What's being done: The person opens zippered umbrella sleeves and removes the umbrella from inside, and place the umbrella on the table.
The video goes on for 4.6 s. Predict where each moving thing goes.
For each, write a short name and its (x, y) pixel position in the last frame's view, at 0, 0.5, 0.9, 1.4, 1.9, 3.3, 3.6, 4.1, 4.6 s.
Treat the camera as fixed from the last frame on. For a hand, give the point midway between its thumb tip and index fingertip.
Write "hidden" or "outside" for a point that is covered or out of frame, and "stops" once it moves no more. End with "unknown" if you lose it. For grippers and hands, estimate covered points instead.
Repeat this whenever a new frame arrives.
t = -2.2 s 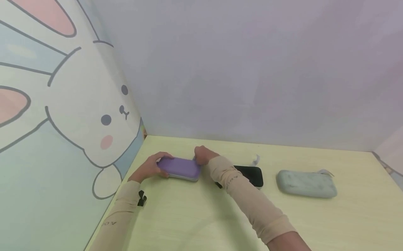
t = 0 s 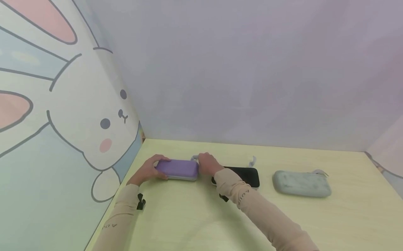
right hand: (200, 166) (201, 172) (198, 175) (197, 178) (195, 185) (188, 186) stops

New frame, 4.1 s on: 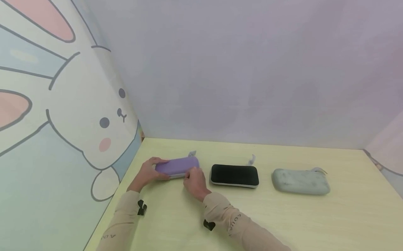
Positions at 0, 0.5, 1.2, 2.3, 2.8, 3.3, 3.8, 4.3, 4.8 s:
left hand: (168, 171) (168, 172) (169, 173) (173, 178) (173, 178) (179, 172) stops

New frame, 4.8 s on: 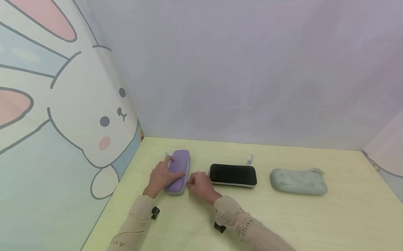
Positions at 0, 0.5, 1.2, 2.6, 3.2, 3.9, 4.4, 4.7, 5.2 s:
left hand: (178, 168) (177, 168) (176, 167) (173, 169) (169, 168) (169, 170) stops
right hand: (188, 187) (190, 189) (193, 191) (193, 193) (196, 191) stops

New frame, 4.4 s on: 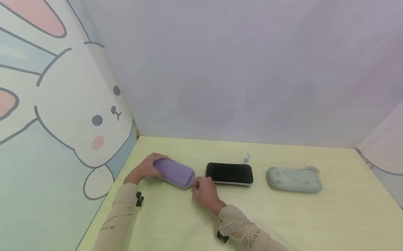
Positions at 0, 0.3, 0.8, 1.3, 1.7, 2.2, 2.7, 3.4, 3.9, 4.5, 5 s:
right hand: (193, 190) (193, 190) (192, 190) (191, 190) (189, 189) (187, 188) (183, 189) (181, 188) (176, 189) (167, 189) (163, 189)

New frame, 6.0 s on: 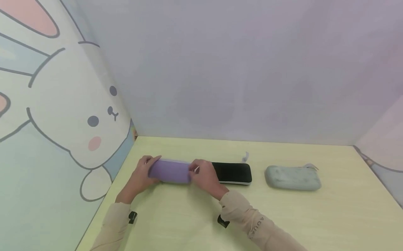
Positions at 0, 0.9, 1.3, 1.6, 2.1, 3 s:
purple zippered umbrella case: (171, 172) (169, 185) (169, 183) stops
folded lavender umbrella: hidden (171, 170) (170, 170) (172, 170) (166, 159) (174, 151)
left hand: (158, 170) (149, 193) stops
right hand: (189, 173) (175, 173) (176, 173) (175, 173) (172, 162) (175, 152)

